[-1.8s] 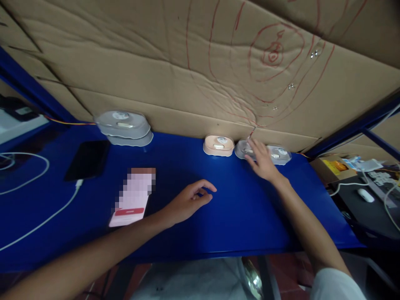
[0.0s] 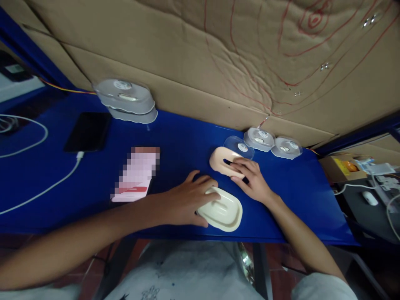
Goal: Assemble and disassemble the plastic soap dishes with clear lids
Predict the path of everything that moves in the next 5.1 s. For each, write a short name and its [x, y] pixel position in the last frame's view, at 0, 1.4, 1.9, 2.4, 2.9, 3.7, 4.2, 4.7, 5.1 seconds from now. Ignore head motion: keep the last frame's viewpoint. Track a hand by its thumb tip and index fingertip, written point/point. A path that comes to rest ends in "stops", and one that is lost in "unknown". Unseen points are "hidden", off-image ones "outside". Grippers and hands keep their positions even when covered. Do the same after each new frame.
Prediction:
peach soap dish tray: [226, 163] [218, 169] [219, 168] [216, 171] [214, 171] [219, 165] [228, 165] [298, 174] [304, 155]
clear lid with sticker: [239, 148] [239, 148] [239, 148] [240, 147] [216, 167] [222, 161] [231, 161] [301, 171] [307, 152]
cream soap dish base: [221, 210] [217, 188] hidden hidden hidden hidden hidden hidden hidden
left hand: [206, 222]/[220, 200] [215, 188]/[213, 157] [210, 161]/[215, 160] [205, 156]/[214, 160] [202, 156]/[213, 162] [208, 152]/[212, 156] [210, 160]/[207, 148] [215, 176]/[218, 169] [216, 174]/[218, 170]
right hand: [232, 179]/[229, 166] [229, 187]/[222, 178] [240, 169]/[235, 156] [248, 161]/[247, 149] [229, 188]/[225, 170] [285, 147]/[283, 140] [230, 182]/[231, 155] [305, 183]/[308, 170] [309, 162]/[308, 150]

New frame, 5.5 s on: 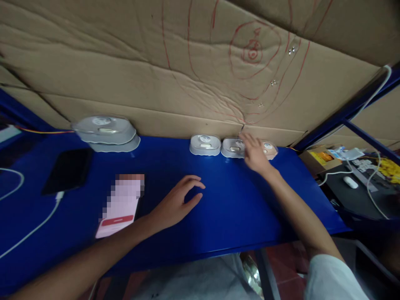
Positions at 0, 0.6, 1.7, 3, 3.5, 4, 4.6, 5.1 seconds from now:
grey soap dish tray: [205, 146] [204, 185] [212, 170] [196, 181] [190, 178] [192, 185] stops
clear lid with sticker: [205, 142] [204, 179] [203, 156] [203, 156] [208, 158] [197, 175] [199, 181] [197, 180]
left hand: [202, 193]/[206, 190] [201, 197]/[199, 169] [197, 203]/[199, 170] [198, 188]/[196, 167] [183, 178]/[181, 164] [187, 171]/[191, 168] [189, 172]/[194, 169] [189, 171]/[195, 168]
right hand: [244, 152]/[238, 136] [214, 190]/[209, 174] [222, 182]/[216, 175] [211, 202]/[199, 190] [214, 174]/[209, 162] [216, 192]/[210, 172] [214, 201]/[202, 188] [214, 199]/[203, 187]

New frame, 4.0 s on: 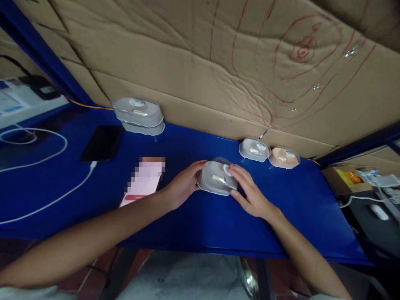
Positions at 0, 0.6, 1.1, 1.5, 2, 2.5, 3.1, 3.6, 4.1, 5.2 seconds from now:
peach soap dish tray: [284, 158] [284, 158] [284, 158] [284, 158] [284, 158] [284, 158] [246, 149] [243, 148] stops
grey soap dish tray: [217, 179] [218, 181] [218, 180] [219, 180] [227, 191] [308, 181] [271, 154] stops
grey soap dish tray: [254, 151] [254, 151] [254, 151] [254, 151] [254, 151] [254, 151] [254, 151] [208, 180] [232, 190] [248, 173]
clear lid with sticker: [285, 155] [285, 155] [285, 155] [285, 155] [285, 155] [285, 155] [248, 146] [244, 144] stops
clear lid with sticker: [221, 171] [221, 177] [221, 176] [221, 176] [229, 187] [309, 178] [272, 151] stops
clear lid with sticker: [256, 148] [256, 148] [256, 148] [256, 148] [256, 148] [256, 148] [256, 148] [210, 174] [233, 169] [234, 165]
left hand: [207, 165]/[210, 163] [209, 166]/[213, 164] [209, 165]/[213, 163] [217, 172]/[216, 163] [218, 178]/[220, 172] [222, 191]/[225, 189] [221, 195]/[227, 192] [220, 194]/[219, 162] [214, 203]/[226, 180] [211, 239]/[225, 215]
right hand: [232, 191]/[229, 170] [228, 199]/[220, 184] [229, 197]/[221, 183] [226, 200]/[221, 185] [229, 212]/[227, 183] [313, 190]/[315, 177] [255, 158]/[262, 141] [208, 195]/[203, 185] [240, 181]/[234, 169] [259, 181]/[251, 180]

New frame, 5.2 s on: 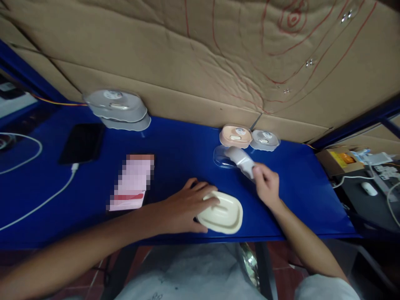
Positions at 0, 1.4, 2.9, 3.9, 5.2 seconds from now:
grey soap dish tray: [241, 162] [225, 176] [216, 184] [214, 176] [280, 142]
clear lid with sticker: [224, 156] [224, 156] [232, 149] [214, 171] [282, 138]
cream soap dish base: [221, 212] [214, 187] hidden hidden hidden
left hand: [207, 229]/[220, 205] [210, 192]/[212, 176] [208, 200]/[214, 166] [214, 192]/[212, 158] [212, 190]/[217, 180]
right hand: [252, 168]/[244, 168] [230, 193]/[225, 180] [243, 161]/[240, 147] [224, 193]/[220, 169] [277, 136]/[279, 130]

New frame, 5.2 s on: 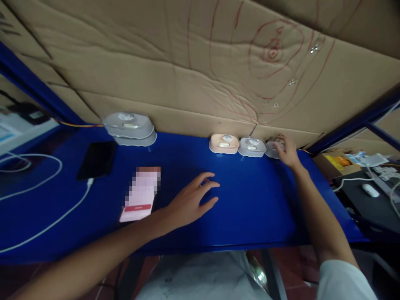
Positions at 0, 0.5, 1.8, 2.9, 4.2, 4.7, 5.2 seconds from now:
peach soap dish tray: [224, 144] [214, 179] [227, 170] [220, 175] [215, 187] [214, 190] [210, 186]
clear lid with sticker: [226, 141] [215, 174] [226, 152] [226, 152] [226, 152] [227, 164] [209, 180]
cream soap dish base: hidden hidden [221, 189] [210, 210] hidden hidden hidden
left hand: [215, 198]/[219, 188] [211, 194]/[211, 165] [207, 201]/[215, 179] [207, 189]/[206, 184] [212, 203]/[219, 178] [207, 205]/[213, 173] [209, 202]/[211, 162]
right hand: [272, 144]/[273, 138] [224, 190]/[218, 176] [235, 177]/[232, 177] [216, 230]/[208, 207] [222, 201]/[215, 193] [228, 173]/[229, 157] [217, 199]/[209, 184]

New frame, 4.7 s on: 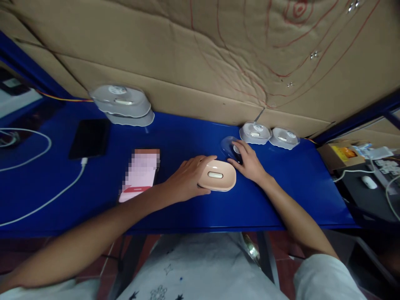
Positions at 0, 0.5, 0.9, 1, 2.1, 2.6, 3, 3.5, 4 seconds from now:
peach soap dish tray: [217, 175] [213, 171] [214, 170] [218, 169] [285, 139] [267, 136] stops
grey soap dish tray: [255, 134] [255, 134] [255, 134] [255, 134] [255, 134] [199, 124] [216, 158] [217, 176] [215, 174]
clear lid with sticker: [232, 149] [213, 165] [215, 166] [220, 165] [287, 136] [269, 133] stops
clear lid with sticker: [256, 130] [256, 130] [256, 130] [256, 130] [256, 130] [200, 120] [216, 153] [219, 143] [221, 144]
left hand: [207, 190]/[216, 158] [210, 187]/[214, 146] [211, 186]/[217, 154] [211, 182]/[216, 154] [209, 173]/[210, 177] [211, 166]/[216, 157] [209, 175]/[209, 145] [211, 190]/[216, 174] [215, 189]/[219, 156]
right hand: [230, 159]/[232, 142] [219, 185]/[211, 169] [216, 188]/[209, 170] [225, 188]/[220, 170] [290, 147]/[288, 135] [210, 143]/[206, 127] [220, 175]/[217, 158] [229, 161]/[223, 156] [219, 193]/[211, 176]

